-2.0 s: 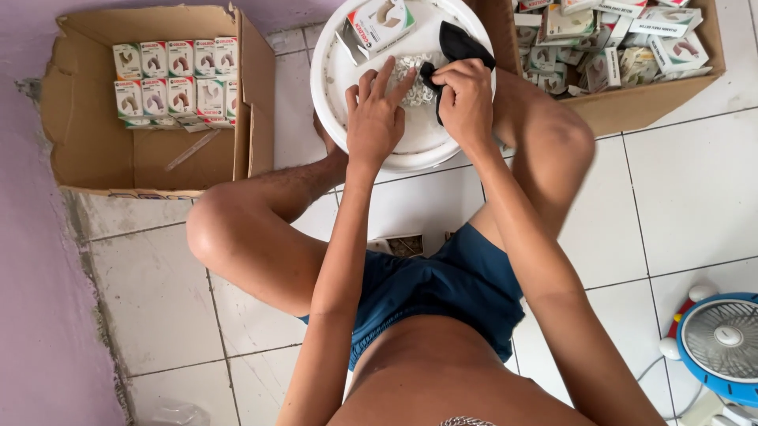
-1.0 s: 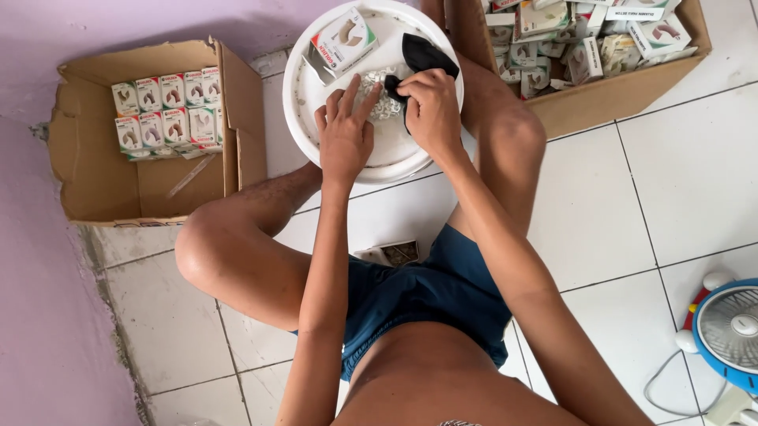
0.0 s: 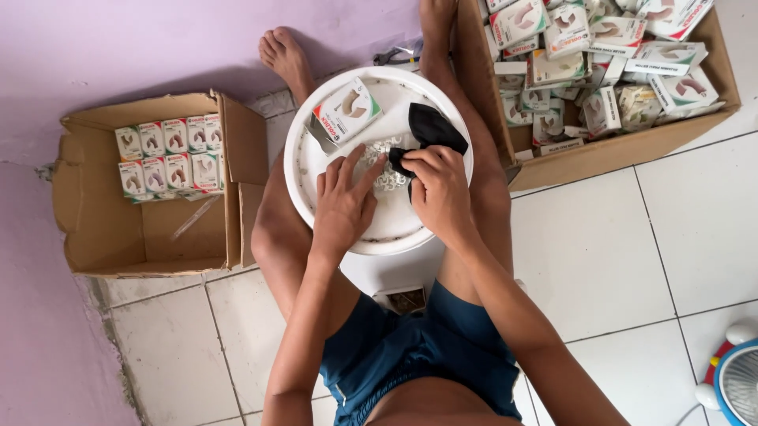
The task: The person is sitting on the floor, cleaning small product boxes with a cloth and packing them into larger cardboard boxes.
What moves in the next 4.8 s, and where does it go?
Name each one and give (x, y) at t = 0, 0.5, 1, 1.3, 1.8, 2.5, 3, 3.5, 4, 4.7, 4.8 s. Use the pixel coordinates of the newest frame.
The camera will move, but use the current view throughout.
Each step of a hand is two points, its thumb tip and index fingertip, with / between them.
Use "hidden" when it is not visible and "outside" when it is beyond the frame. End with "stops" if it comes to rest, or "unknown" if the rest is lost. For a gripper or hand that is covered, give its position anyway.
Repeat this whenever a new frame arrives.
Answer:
black cloth: (431, 134) (429, 128) (422, 122) (416, 135) (415, 135) (418, 135) (420, 141) (416, 142) (404, 134) stops
clear bag of white cable clips: (384, 164) (381, 159) (378, 164) (374, 161) (376, 161) (378, 165) (378, 160) (379, 154) (360, 169) (369, 153) (368, 150)
left hand: (364, 189)/(383, 157) (362, 185)/(380, 155) (380, 186)/(377, 159) (377, 186)/(376, 159) (375, 187)/(377, 159) (374, 186)/(377, 159) (374, 186)/(376, 158) (373, 184)/(370, 149) (373, 191)/(336, 134) (376, 202)/(335, 132) (374, 202)/(336, 132)
right hand: (424, 173)/(401, 164) (416, 170)/(395, 156) (398, 164)/(386, 140) (396, 168)/(394, 167) (409, 169)/(388, 155) (411, 170)/(390, 157) (414, 171)/(393, 169) (402, 176)/(386, 170) (363, 182)/(355, 156) (357, 196)/(362, 187) (352, 198)/(357, 178)

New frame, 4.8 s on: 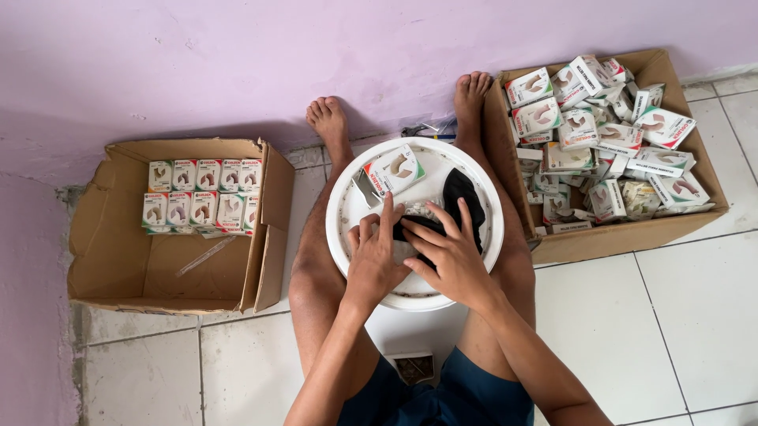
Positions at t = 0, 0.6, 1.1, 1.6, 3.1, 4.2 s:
black cloth: (455, 206) (454, 205) (454, 203) (467, 196) (454, 203) (456, 202)
clear bag of white cable clips: (413, 215) hidden hidden (417, 224) hidden (425, 246)
left hand: (411, 265)/(388, 196) (404, 248)/(391, 199) (402, 251)/(384, 199) (408, 249)/(398, 211) (413, 225)/(426, 228) (419, 264)/(422, 243)
right hand: (400, 258)/(403, 240) (396, 250)/(399, 222) (400, 242)/(398, 225) (427, 226)/(434, 197) (453, 227)/(427, 210) (472, 221)/(456, 197)

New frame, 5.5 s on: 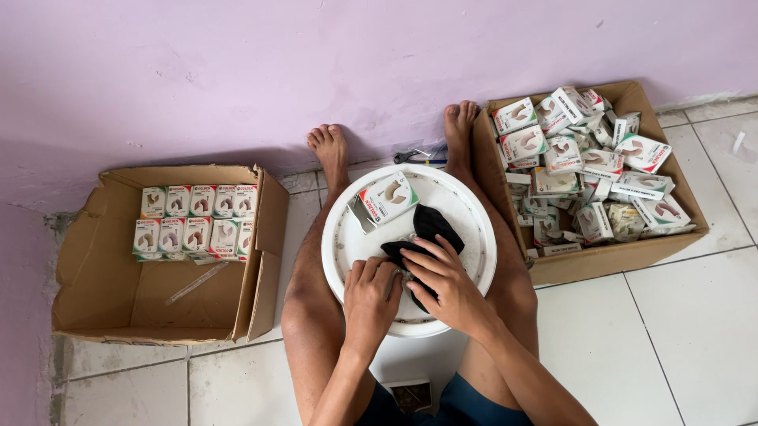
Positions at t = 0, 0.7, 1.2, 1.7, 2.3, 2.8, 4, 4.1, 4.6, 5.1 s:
black cloth: (426, 238) (435, 238) (421, 240) (433, 246) (438, 241) stops
clear bag of white cable clips: hidden (401, 261) (398, 275) (411, 249) (411, 270) (409, 270) (406, 248) stops
left hand: (396, 275)/(394, 274) (393, 281)/(397, 274) (392, 282)/(395, 267) (400, 279)/(402, 265) (401, 282)/(401, 265) (401, 281)/(401, 262) (401, 286)/(381, 231) stops
right hand: (406, 282)/(401, 262) (421, 269)/(415, 247) (410, 270)/(400, 257) (421, 272)/(415, 265) (427, 265)/(414, 263) (424, 264)/(415, 264) (405, 279)/(409, 283) (404, 278)/(405, 275) (408, 278)/(412, 281) (412, 274)/(407, 270)

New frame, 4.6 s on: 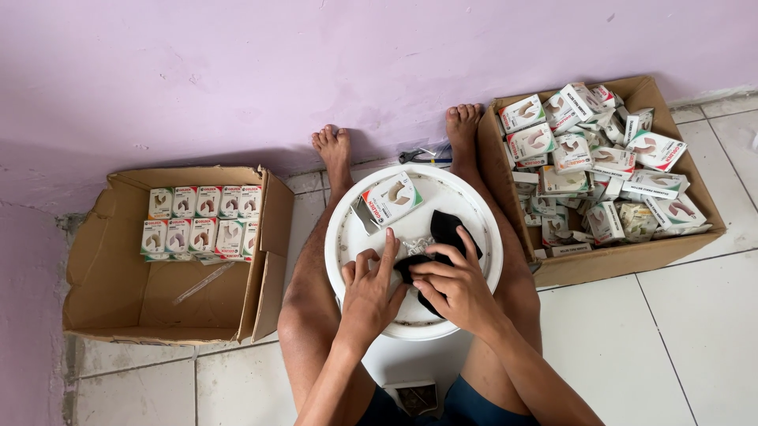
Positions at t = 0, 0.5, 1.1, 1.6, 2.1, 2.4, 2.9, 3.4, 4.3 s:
black cloth: (442, 244) (443, 241) (445, 242) (448, 241) (450, 243) (447, 253) (448, 245) (446, 243) (427, 248)
clear bag of white cable clips: (413, 250) (414, 249) (416, 249) (415, 250) (416, 250) (409, 262) (403, 271) (422, 260) (415, 268)
left hand: (405, 286)/(389, 231) (405, 286)/(389, 230) (401, 289)/(390, 235) (400, 288)/(386, 234) (386, 287)/(402, 246) (385, 281)/(401, 244) (407, 288)/(399, 271) (409, 284)/(405, 257) (410, 285)/(405, 265)
right hand: (412, 280)/(416, 282) (416, 275)/(411, 271) (409, 279)/(405, 272) (408, 273)/(401, 264) (403, 292)/(396, 276) (422, 297)/(414, 292) (404, 285)/(403, 249) (455, 256)/(449, 233) (432, 267)/(431, 239)

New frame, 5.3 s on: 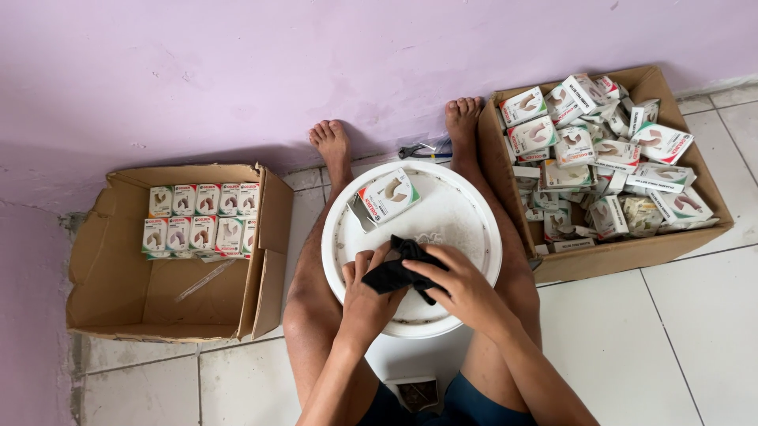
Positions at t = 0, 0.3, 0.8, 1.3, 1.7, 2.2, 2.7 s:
black cloth: (403, 269) (431, 249) (397, 259) (389, 258) (419, 240) (418, 284) (426, 260)
clear bag of white cable clips: (426, 241) (417, 269) (416, 268) (416, 268) (415, 268) (421, 249) (409, 271)
left hand: (406, 282)/(398, 284) (409, 284)/(406, 264) (402, 286)/(396, 280) (407, 285)/(394, 282) (410, 288)/(392, 265) (395, 294)/(389, 261) (408, 285)/(389, 246)
right hand: (424, 284)/(407, 263) (448, 262)/(436, 236) (414, 268)/(409, 242) (412, 264)/(402, 241) (436, 251)/(428, 226) (440, 282)/(433, 285) (442, 268)/(428, 245)

